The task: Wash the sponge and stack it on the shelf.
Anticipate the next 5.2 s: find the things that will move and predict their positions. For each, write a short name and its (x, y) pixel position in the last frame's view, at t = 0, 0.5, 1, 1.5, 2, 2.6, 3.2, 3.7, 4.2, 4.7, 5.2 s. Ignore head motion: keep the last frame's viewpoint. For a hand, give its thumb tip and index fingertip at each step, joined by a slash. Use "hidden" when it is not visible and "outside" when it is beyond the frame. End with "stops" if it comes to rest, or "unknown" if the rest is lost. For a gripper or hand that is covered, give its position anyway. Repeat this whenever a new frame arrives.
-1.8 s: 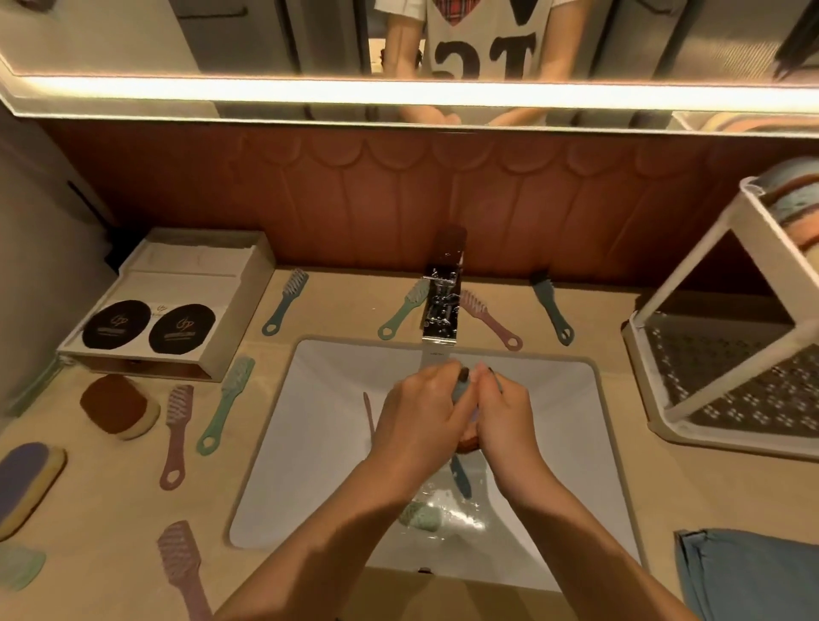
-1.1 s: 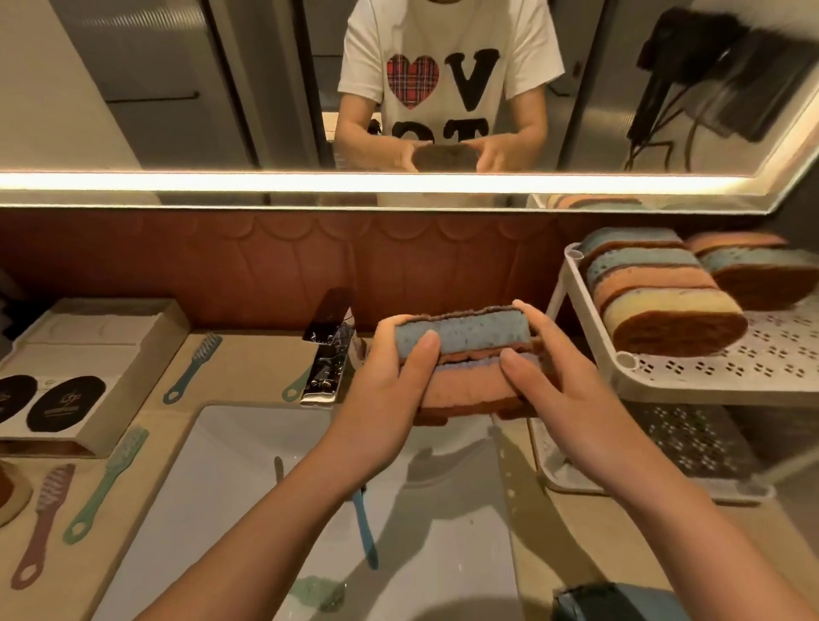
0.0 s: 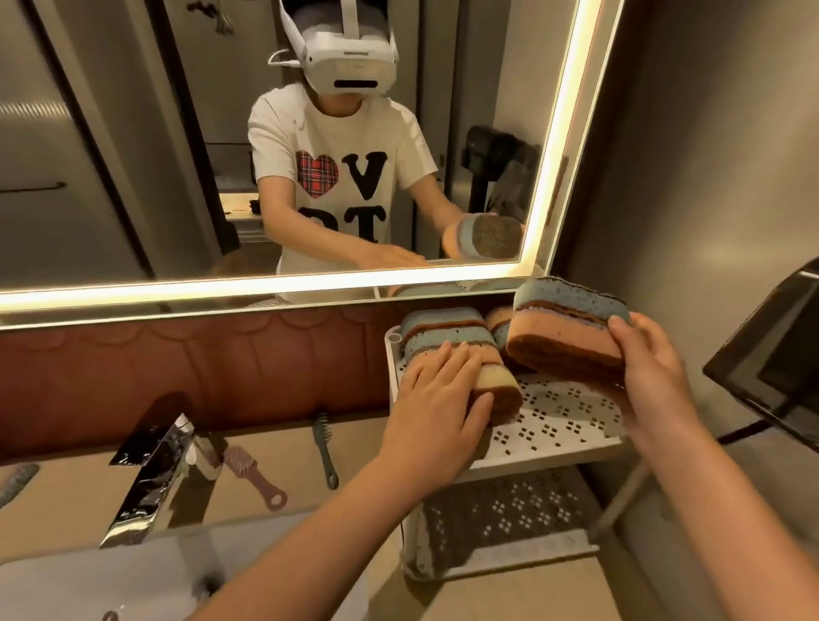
blue and orange sponge pair: (568, 330) (565, 373) (549, 377) (536, 383) stops
left hand: (495, 387)/(488, 343) (496, 386)/(482, 336) (500, 398)/(487, 340) (483, 385)/(486, 346) (259, 501)/(285, 486) outside outside outside outside outside outside
right hand: (612, 317)/(615, 306) (588, 339)/(593, 335) (572, 334)/(564, 353) (523, 341)/(518, 332) (292, 454)/(275, 448) outside outside outside outside outside outside

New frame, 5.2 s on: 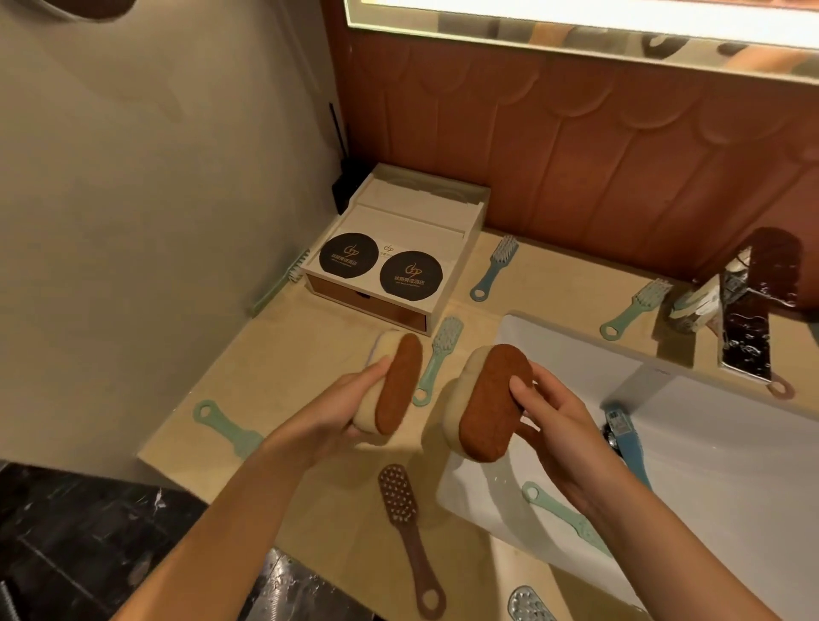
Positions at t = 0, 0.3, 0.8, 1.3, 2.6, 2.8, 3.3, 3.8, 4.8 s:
yellow sponge with brown pad: (488, 402) (501, 414) (520, 426) (552, 478) (681, 492) (733, 510) outside outside hidden
yellow sponge with purple and brown pads: (389, 383) (456, 404) (485, 419) (549, 430) (698, 424) (758, 439) outside outside hidden
left hand: (392, 357)/(412, 376) (464, 375)/(481, 376) (507, 392)/(523, 404) (574, 485)/(565, 425) (727, 420)/(702, 437) (790, 433)/(762, 455) outside outside unknown
right hand: (511, 376)/(500, 356) (527, 384)/(520, 361) (552, 401)/(538, 380) (573, 403)/(564, 353) (699, 425)/(691, 455) (747, 435)/(747, 468) outside outside unknown

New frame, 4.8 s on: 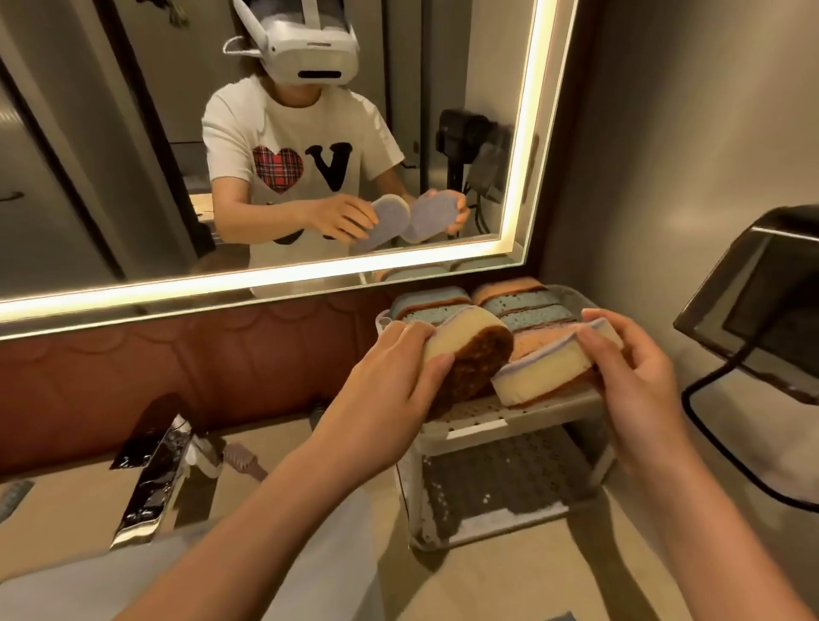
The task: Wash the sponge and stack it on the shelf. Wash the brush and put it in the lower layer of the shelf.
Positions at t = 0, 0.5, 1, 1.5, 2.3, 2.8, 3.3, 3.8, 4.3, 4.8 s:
yellow sponge with brown pad: (557, 364) (588, 370) (584, 367) (570, 368) (557, 374) (545, 390) stops
yellow sponge with purple and brown pads: (466, 356) (493, 369) (487, 385) (496, 385) (494, 386) (486, 377) stops
left hand: (455, 346)/(452, 331) (488, 366)/(481, 338) (475, 387)/(465, 364) (493, 392)/(499, 339) (489, 390)/(498, 342) (475, 382)/(477, 343) (235, 511)/(269, 488) outside outside outside
right hand: (588, 323)/(580, 306) (620, 323)/(601, 333) (620, 323)/(601, 338) (609, 321)/(597, 325) (586, 333)/(595, 334) (542, 338)/(539, 317) (313, 485)/(313, 464) outside outside outside

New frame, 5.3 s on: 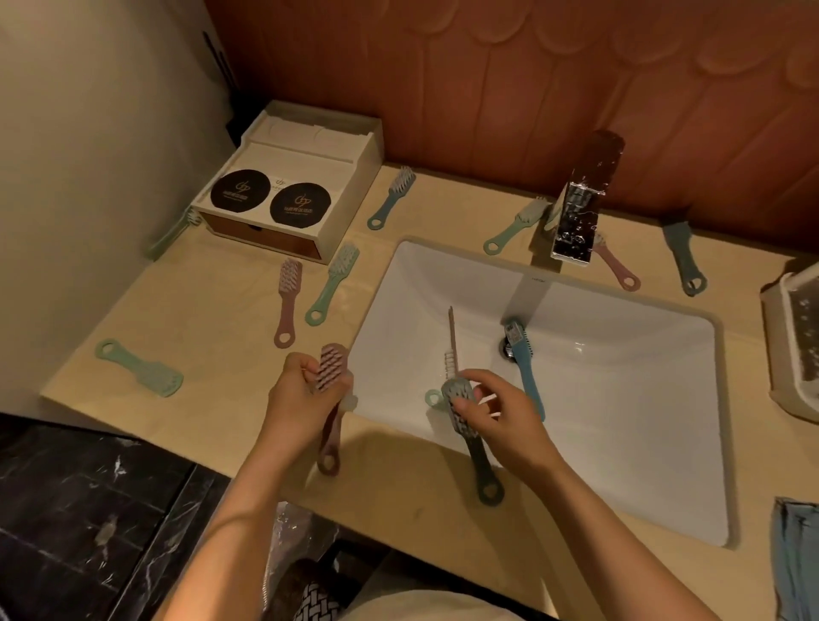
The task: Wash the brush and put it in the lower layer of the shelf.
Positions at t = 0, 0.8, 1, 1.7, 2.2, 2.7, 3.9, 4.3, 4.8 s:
pink brush: (333, 407) (577, 384) (642, 402) (771, 430) (817, 450) outside outside outside outside
dark blue brush: (473, 440) outside outside outside outside outside stops
left hand: (349, 373)/(322, 370) (550, 341)/(543, 340) (598, 356)/(607, 361) (707, 360)/(726, 375) (744, 383)/(759, 391) (783, 406)/(794, 418) outside outside outside
right hand: (453, 395)/(453, 372) outside outside outside outside outside outside outside outside

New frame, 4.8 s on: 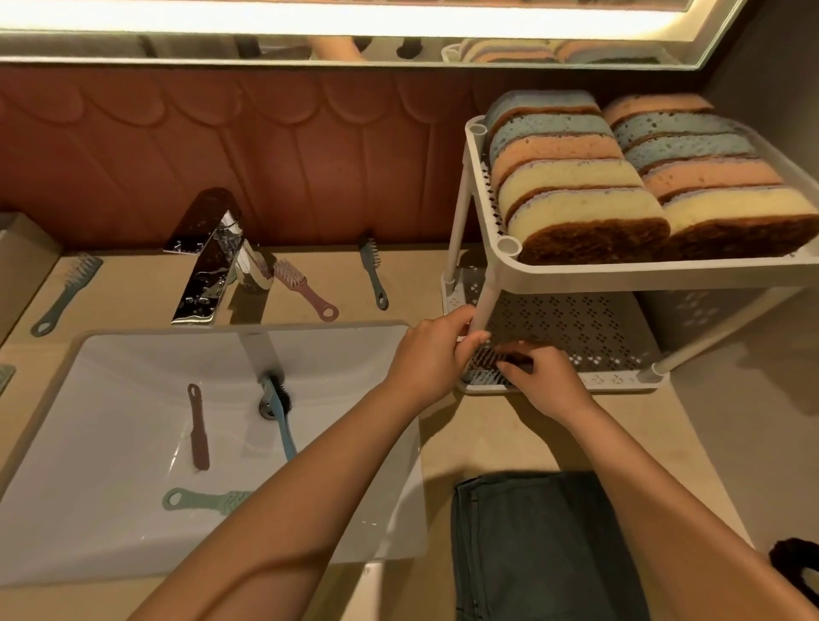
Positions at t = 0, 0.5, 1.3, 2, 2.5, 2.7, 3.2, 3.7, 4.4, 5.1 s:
green brush: (207, 501) (207, 501) (222, 503) (220, 481) (246, 454) (257, 453) (287, 442) (351, 459) (517, 353) (474, 336)
pink brush: (198, 426) (198, 426) (198, 426) (198, 426) (195, 427) (185, 440) (192, 440) (195, 460) (315, 445) (358, 446)
left hand: (484, 327)/(486, 313) (363, 429)/(371, 421) (180, 504)/(182, 503) (164, 461)/(170, 431) (193, 446)/(209, 419) (204, 448)/(208, 427) (194, 436)/(191, 445) (179, 427)/(202, 428) (304, 414)/(316, 415) (352, 414)/(364, 416)
right hand: (497, 364)/(489, 351) (409, 426)/(396, 418) (245, 503)/(258, 481) (238, 486)/(242, 469) (274, 448)/(287, 428) (285, 448)/(298, 430) (317, 440)/(336, 422) (391, 424)/(376, 415) (516, 350)/(529, 323) (485, 325)/(485, 324)

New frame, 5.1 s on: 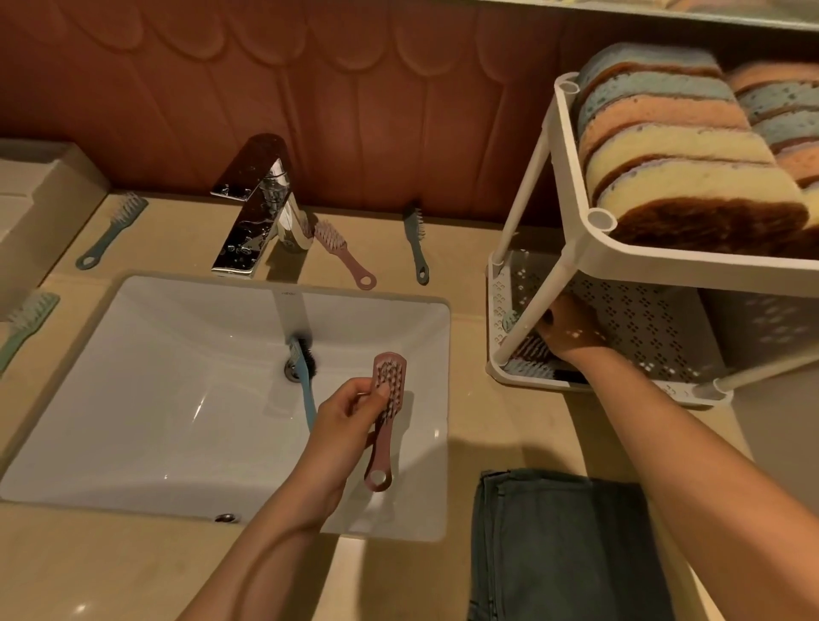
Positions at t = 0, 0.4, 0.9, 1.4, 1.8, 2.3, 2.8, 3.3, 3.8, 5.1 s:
green brush: (518, 324) (523, 326) (553, 330) stops
pink brush: (384, 421) (393, 416) (471, 406) (533, 403) (582, 342) (557, 305) (554, 310) stops
pink brush: (344, 255) (344, 255) (344, 255) (344, 255) (344, 255) (344, 255) (344, 255) (344, 255) (344, 255) (291, 347)
left hand: (385, 387)/(396, 391) (393, 381)/(405, 385) (468, 395)/(464, 391) (500, 391)/(490, 365) (543, 338)/(526, 314) (532, 328)/(523, 308) (529, 328)/(522, 298) (468, 364)/(474, 364) (288, 363)/(300, 366) (296, 342)/(301, 342)
right hand: (533, 314)/(531, 312) (539, 325)/(532, 309) (476, 411)/(482, 373) (537, 409)/(534, 383) (590, 344)/(592, 323) (550, 300)/(553, 292) (545, 308)/(539, 296) (507, 387)/(494, 385) (372, 346)/(374, 328) (298, 391)/(289, 393)

